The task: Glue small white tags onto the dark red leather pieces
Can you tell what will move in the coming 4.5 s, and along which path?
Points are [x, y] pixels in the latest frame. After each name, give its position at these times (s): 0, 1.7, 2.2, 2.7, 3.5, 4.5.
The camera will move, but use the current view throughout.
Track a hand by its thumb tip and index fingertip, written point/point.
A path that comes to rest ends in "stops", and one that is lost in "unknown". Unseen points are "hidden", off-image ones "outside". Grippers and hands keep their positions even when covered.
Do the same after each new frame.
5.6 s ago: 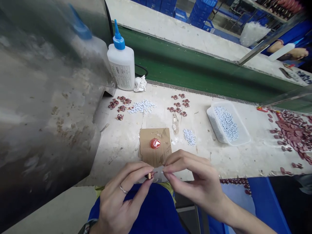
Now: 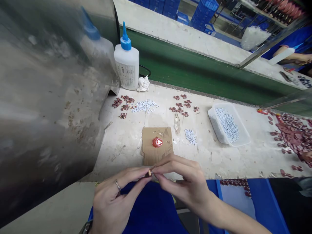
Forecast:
dark red leather piece: [148, 174] [170, 94] stops
dark red leather piece: hidden hidden hidden [127, 171] [140, 160] [138, 163]
small white tag: hidden hidden [188, 144] [189, 145] [171, 144] [162, 142]
right hand: [157, 177]/[151, 177] [190, 130]/[187, 130] [189, 145]/[188, 148] [194, 148]/[189, 147] [173, 146]/[170, 145] [167, 143]/[162, 144]

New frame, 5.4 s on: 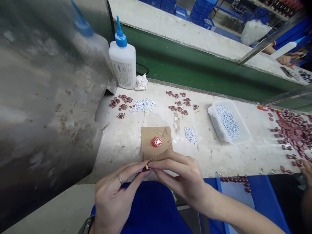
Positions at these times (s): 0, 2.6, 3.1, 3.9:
dark red leather piece: [145, 168] [181, 98] stops
dark red leather piece: hidden [130, 177] [139, 162] [147, 168]
small white tag: hidden [184, 147] [162, 141] [153, 166]
left hand: [146, 171]/[148, 166] [121, 183]/[127, 182] [139, 166]/[140, 159] [146, 171]/[149, 167]
right hand: [156, 171]/[147, 169] [187, 149]/[185, 151] [166, 142]/[161, 143] [156, 169]/[152, 169]

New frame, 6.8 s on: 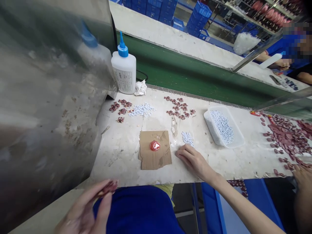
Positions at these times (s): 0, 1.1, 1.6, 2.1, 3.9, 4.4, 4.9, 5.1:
dark red leather piece: [110, 188] [130, 169] [141, 171] [145, 171] hidden hidden hidden hidden
dark red leather piece: hidden hidden hidden hidden hidden hidden [127, 182] [134, 172]
small white tag: [176, 153] [160, 145] [157, 160] [150, 169] hidden hidden hidden hidden
small white tag: hidden hidden hidden hidden hidden [186, 147] [178, 149] [177, 152]
left hand: [115, 190]/[113, 179] [131, 170]/[133, 166] [141, 171]/[142, 167] [145, 172]/[146, 167] unknown
right hand: [180, 156]/[177, 158] [164, 146]/[159, 147] [161, 161]/[158, 162] [154, 172]/[149, 171] [192, 140]/[189, 138] [190, 152]/[184, 149] [181, 150]/[179, 152] [180, 154]/[177, 156]

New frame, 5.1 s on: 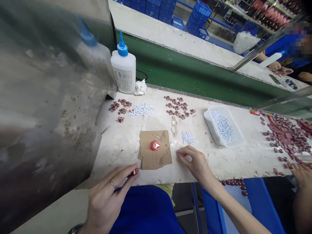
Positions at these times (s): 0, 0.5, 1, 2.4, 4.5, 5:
dark red leather piece: [134, 172] [131, 164] [134, 162] [145, 167] [162, 101] [162, 101]
small white tag: [177, 152] [164, 144] [160, 144] [149, 165] hidden hidden
left hand: [136, 176]/[138, 170] [132, 167]/[133, 160] [133, 165]/[134, 159] [145, 169]/[146, 165] unknown
right hand: [180, 154]/[177, 156] [166, 147]/[164, 147] [164, 146]/[160, 147] [154, 168]/[149, 168] [188, 145]/[184, 144] [186, 150]/[182, 148]

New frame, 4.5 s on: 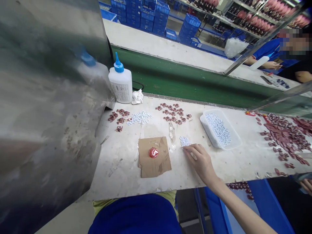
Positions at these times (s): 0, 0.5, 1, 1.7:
small white tag: [183, 148] [179, 152] [173, 152] [158, 153]
right hand: [186, 151]/[182, 149] [185, 156]/[180, 154] [175, 152]/[174, 154] [163, 153]/[158, 155]

